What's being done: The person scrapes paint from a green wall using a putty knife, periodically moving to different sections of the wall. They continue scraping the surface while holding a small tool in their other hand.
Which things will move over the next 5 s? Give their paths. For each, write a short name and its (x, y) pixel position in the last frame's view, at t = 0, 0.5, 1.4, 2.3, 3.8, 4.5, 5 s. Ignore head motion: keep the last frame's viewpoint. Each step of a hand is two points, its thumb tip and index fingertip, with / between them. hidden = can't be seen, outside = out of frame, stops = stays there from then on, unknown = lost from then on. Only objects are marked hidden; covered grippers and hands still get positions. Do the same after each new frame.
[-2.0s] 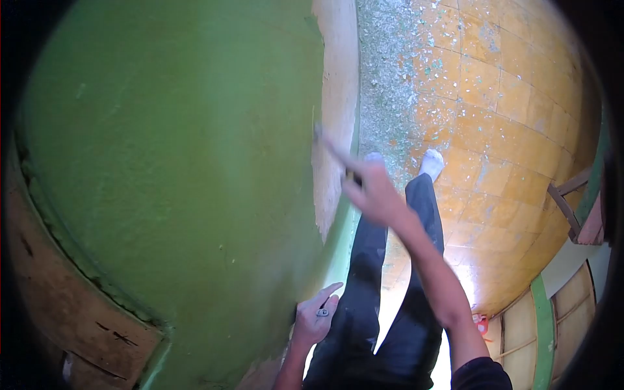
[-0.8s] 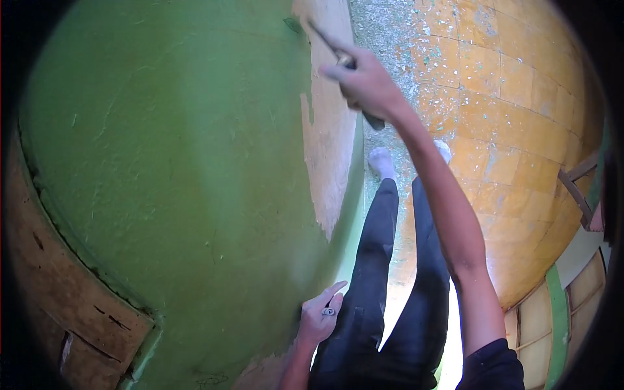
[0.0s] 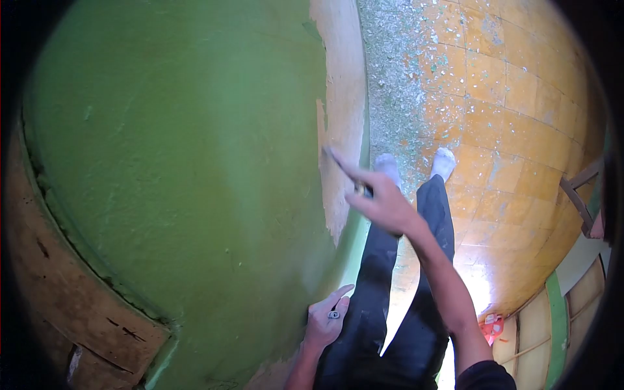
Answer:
putty knife: (358, 184) (360, 115) (355, 79) (359, 129) (356, 97) (357, 112) (353, 58)
small slim metal tool: (333, 313) (336, 311) (337, 308) (338, 302) stops
left hand: (346, 298)/(349, 287) (345, 294)/(349, 283) (348, 291)/(353, 280) (350, 287)/(353, 276) (349, 285)/(353, 275) stops
right hand: (351, 187)/(333, 144) (356, 137)/(331, 89) (360, 102)/(328, 55) (357, 133)/(334, 85) (359, 108)/(328, 63) (357, 109)/(328, 61) (359, 82)/(329, 38)

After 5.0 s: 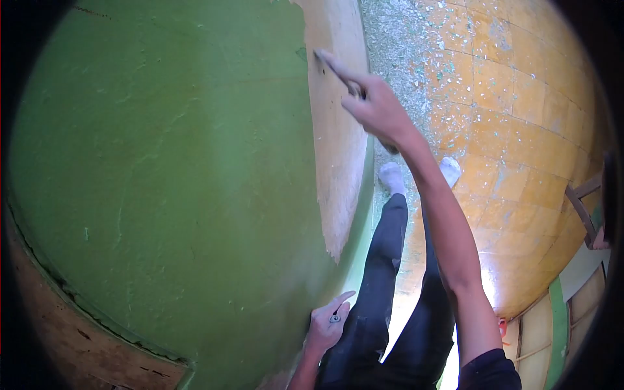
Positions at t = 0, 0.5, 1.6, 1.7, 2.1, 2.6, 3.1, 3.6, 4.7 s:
putty knife: (352, 88) (359, 159) (371, 267) (363, 284) (348, 287) (352, 279) (352, 247) (353, 277) (354, 245)
small slim metal tool: (335, 317) (332, 323) (334, 332) (334, 333) (336, 337) (335, 335) (335, 335) (335, 334) (337, 330)
left hand: (348, 302)/(352, 291) (345, 308)/(349, 297) (342, 322)/(342, 313) (342, 322)/(343, 313) (343, 322)/(345, 313) (343, 321)/(346, 313) (344, 321)/(346, 312) stops
right hand: (359, 114)/(327, 65) (362, 161)/(333, 115) (369, 271)/(356, 239) (362, 288)/(347, 261) (348, 284)/(337, 260) (354, 274)/(337, 249) (358, 256)/(334, 221) (358, 271)/(337, 243) (363, 255)/(335, 219)

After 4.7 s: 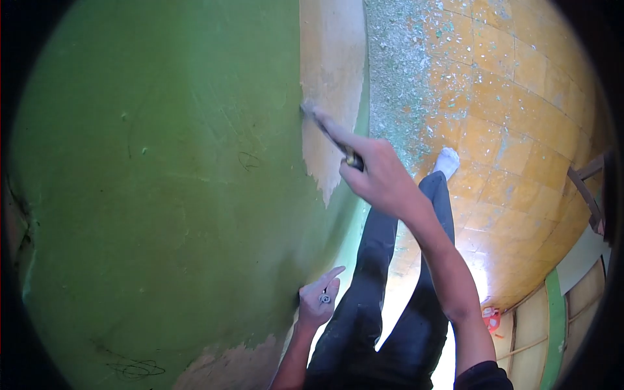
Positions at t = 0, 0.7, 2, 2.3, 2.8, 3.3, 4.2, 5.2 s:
putty knife: (350, 156) (348, 156) (350, 141) (359, 125) (343, 44) (356, 129) (358, 102) (353, 102)
small slim metal tool: (325, 297) (325, 296) (324, 292) (324, 288) (327, 284) (327, 275) (324, 244) (323, 239)
left hand: (337, 280)/(341, 267) (335, 278)/(340, 267) (337, 273)/(342, 262) (339, 274)/(342, 262) (339, 270)/(344, 259) (342, 264)/(347, 254) (341, 212)/(344, 195) (339, 204)/(345, 187)
right hand: (362, 171)/(324, 118) (354, 171)/(320, 116) (355, 135)/(314, 69) (369, 133)/(315, 72) (356, 75)/(311, 14) (358, 137)/(319, 80) (360, 117)/(319, 46) (358, 110)/(314, 50)

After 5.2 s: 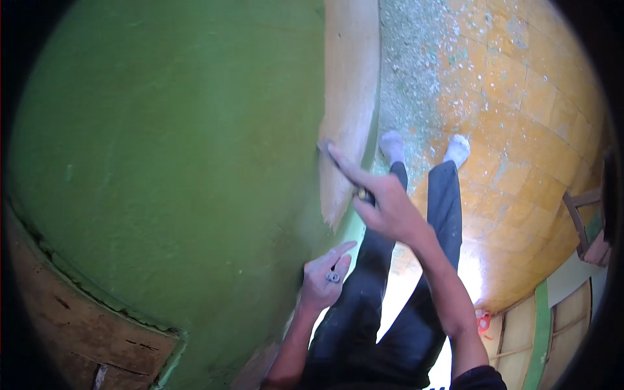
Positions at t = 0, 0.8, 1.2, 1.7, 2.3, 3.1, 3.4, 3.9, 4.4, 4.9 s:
putty knife: (362, 192) (360, 125) (366, 163) (371, 71) (369, 114) (475, 179) (491, 344) hidden hidden hidden
small slim metal tool: (332, 277) (333, 274) (332, 273) (332, 271) (332, 271) (333, 289) (331, 289) (455, 295) hidden hidden
left hand: (345, 254)/(350, 240) (347, 254)/(351, 241) (346, 254)/(351, 242) (348, 253)/(352, 240) (347, 252)/(352, 240) (344, 282)/(344, 275) (342, 293)/(336, 288) (478, 319)/(461, 259) unknown
right hand: (365, 195)/(335, 140) (372, 156)/(333, 94) (373, 157)/(334, 101) (378, 98)/(337, 36) (370, 117)/(336, 53) (463, 195)/(472, 160) (491, 339)/(488, 341) unknown

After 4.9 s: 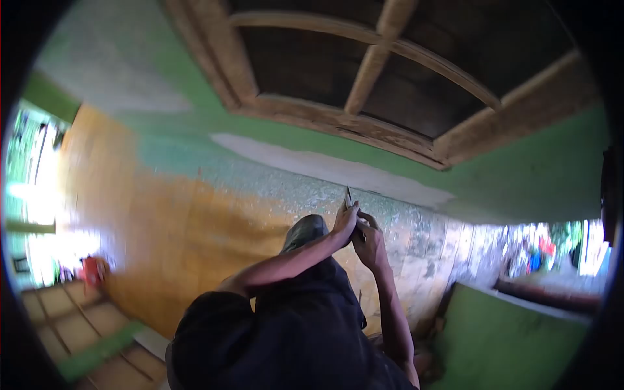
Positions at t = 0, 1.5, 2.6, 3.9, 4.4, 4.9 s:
putty knife: (350, 206) (313, 159) (310, 159) (293, 156) (306, 160) (311, 161)
small slim metal tool: (360, 234) (366, 197) (361, 189) stops
left hand: (356, 201)/(356, 204) (314, 160)/(300, 153) (310, 159)/(301, 154) (296, 158)/(287, 152) (305, 159)/(297, 154) (316, 162)/(302, 157)
right hand: (355, 232)/(353, 217) (361, 192)/(364, 197) (361, 187)/(365, 190) stops

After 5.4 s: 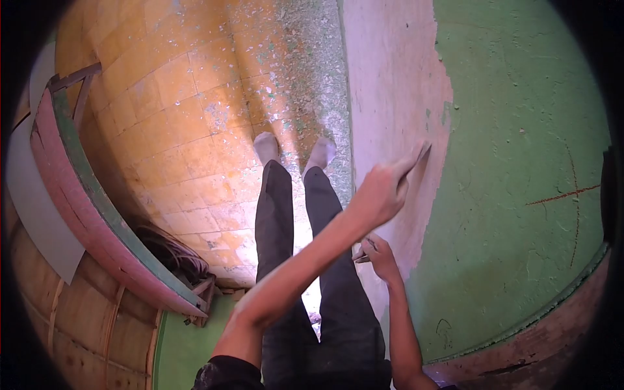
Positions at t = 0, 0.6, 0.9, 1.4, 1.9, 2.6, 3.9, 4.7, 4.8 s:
putty knife: (407, 173) (409, 158) (417, 169) (428, 128) (433, 133) (425, 48) outside (427, 50) (420, 26)
small slim metal tool: (366, 244) (373, 229) (372, 243) (366, 233) (365, 240) (359, 236) stops
left hand: (401, 179)/(422, 138) (403, 160)/(425, 122) (412, 174)/(434, 133) (420, 133)/(436, 92) (424, 128)/(445, 89) (416, 59)/(430, 28) (411, 11)/outside (423, 50)/(440, 20) (415, 29)/outside
right hand: (363, 241)/(357, 243) (375, 234)/(369, 229) (375, 234)/(370, 229) (370, 239)/(364, 235) (366, 241)/(361, 238) (363, 243)/(358, 239) stops

